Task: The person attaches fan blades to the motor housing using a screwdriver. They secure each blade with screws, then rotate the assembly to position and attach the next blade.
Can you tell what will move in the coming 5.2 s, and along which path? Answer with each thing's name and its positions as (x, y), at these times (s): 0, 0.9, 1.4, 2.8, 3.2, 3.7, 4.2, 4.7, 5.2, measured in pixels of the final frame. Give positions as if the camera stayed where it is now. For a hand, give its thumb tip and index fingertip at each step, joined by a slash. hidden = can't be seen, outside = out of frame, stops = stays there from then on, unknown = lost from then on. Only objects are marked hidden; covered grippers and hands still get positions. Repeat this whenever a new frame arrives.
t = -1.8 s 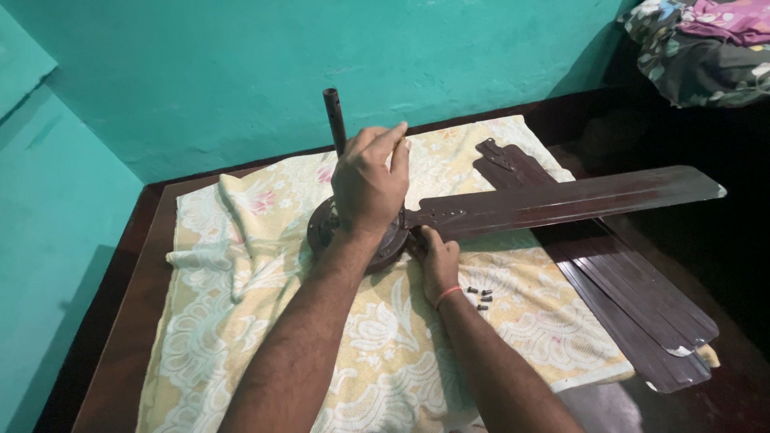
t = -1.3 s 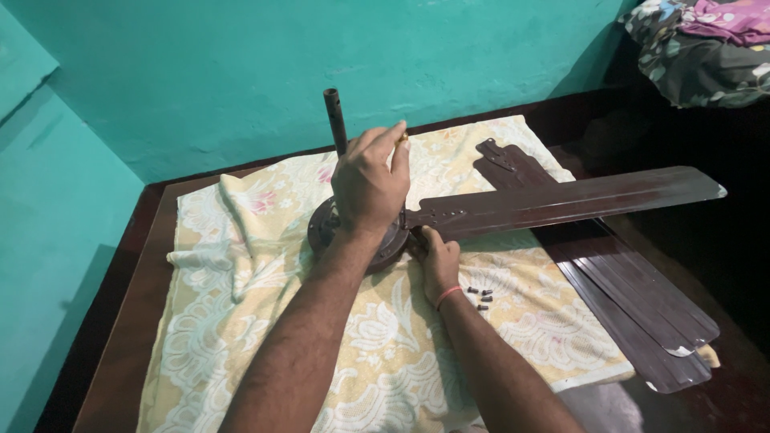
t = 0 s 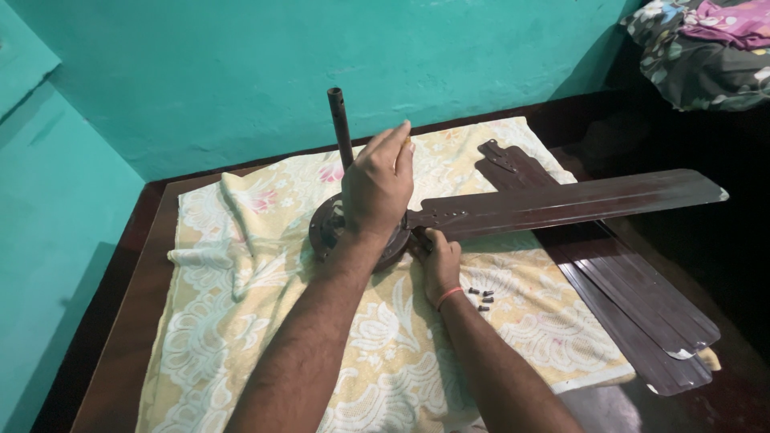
right hand: (432, 230)/(434, 236) (434, 232)/(419, 232) stops

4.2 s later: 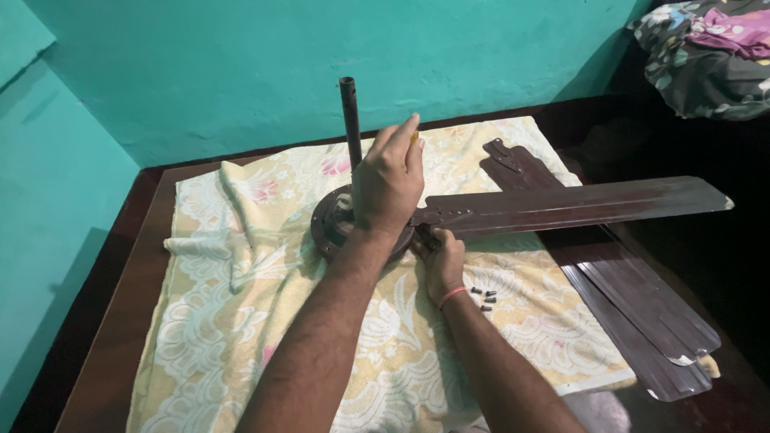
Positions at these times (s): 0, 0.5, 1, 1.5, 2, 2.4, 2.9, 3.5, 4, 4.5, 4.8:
left hand: (420, 139)/(414, 117) (422, 141)/(416, 118) (420, 144)/(413, 115) (423, 146)/(416, 115) (421, 146)/(412, 111) (424, 148)/(414, 112) (433, 149)/(421, 109) (421, 146)/(414, 107) (422, 146)/(413, 109) (427, 147)/(417, 110) (414, 146)/(404, 105)

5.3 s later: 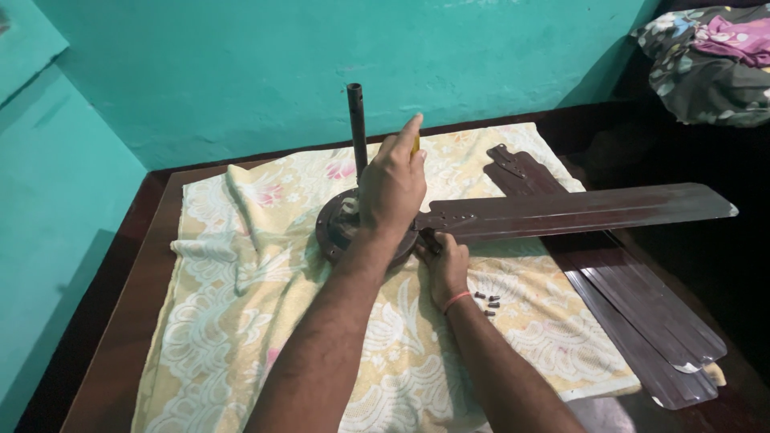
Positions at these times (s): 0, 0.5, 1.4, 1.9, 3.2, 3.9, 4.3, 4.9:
yellow-handled screwdriver: (415, 172) (416, 172) (323, 194) (332, 213) (333, 226) hidden hidden (346, 220)
fan motor housing with downrod: (366, 230) (368, 228) (375, 229) (376, 229) (377, 228) stops
brown fan blade: (580, 212) (580, 212) (570, 196) (560, 191) (468, 137) (441, 124) (401, 123) (361, 122)
left hand: (422, 153)/(414, 112) (423, 152)/(421, 113) (327, 196)/(314, 165) (336, 222)/(331, 198) (336, 238)/(329, 215) (336, 225)/(334, 201) (336, 229)/(334, 202) (343, 227)/(343, 224)
right hand: (441, 234)/(426, 235) (440, 232)/(425, 234) (443, 225)/(437, 228) (428, 232)/(424, 227) (423, 211)/(419, 212) (423, 218)/(420, 216) (424, 216)/(420, 222) (431, 212)/(428, 215)

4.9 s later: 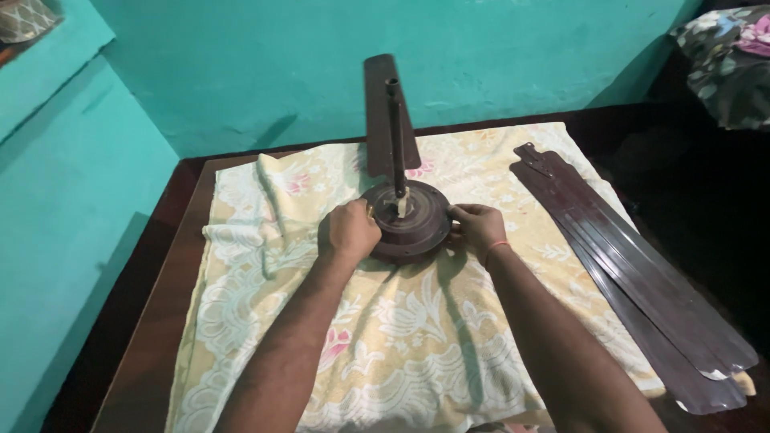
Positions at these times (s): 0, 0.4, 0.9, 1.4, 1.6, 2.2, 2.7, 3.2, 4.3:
yellow-handled screwdriver: (369, 212) (368, 208) (378, 221) (374, 215) (363, 199) (330, 228) (329, 233) (337, 226) (335, 227)
brown fan blade: (387, 117) (373, 118) (344, 124) (338, 125) (339, 126) (333, 126) (330, 128) (342, 121) (338, 120)
brown fan blade: (627, 253) (627, 253) (627, 253) (627, 253) (627, 253) (614, 224) (608, 221) (598, 211) (565, 222)
left hand: (367, 218)/(366, 216) (371, 216)/(367, 209) (382, 228)/(377, 221) (373, 225)/(370, 218) (366, 206)/(362, 190) (372, 205)/(371, 175) (369, 202)/(365, 179) (379, 197)/(374, 171) (378, 197)/(373, 170)
right hand: (452, 207)/(449, 210) (453, 219)/(448, 217) (454, 206)/(447, 208) (454, 208)/(449, 211) (484, 201)/(484, 197) (529, 208)/(554, 191) (524, 208)/(560, 181) (535, 205)/(573, 187) (503, 250)/(506, 193)

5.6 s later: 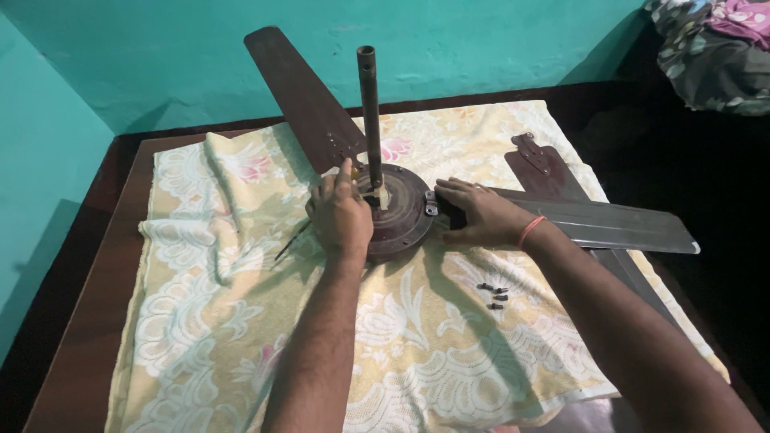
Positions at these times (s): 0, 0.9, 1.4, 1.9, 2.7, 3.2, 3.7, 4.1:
small dark screw: (485, 286) (482, 285) (488, 275) (430, 189) (431, 191) (432, 191) (427, 190) (426, 189)
right hand: (440, 244)/(440, 183) (485, 288)/(473, 277) (483, 281)/(482, 276) (435, 190)/(437, 183) (436, 194)/(437, 188) (441, 194)/(439, 188) (435, 193)/(435, 186) (432, 190)/(435, 185)

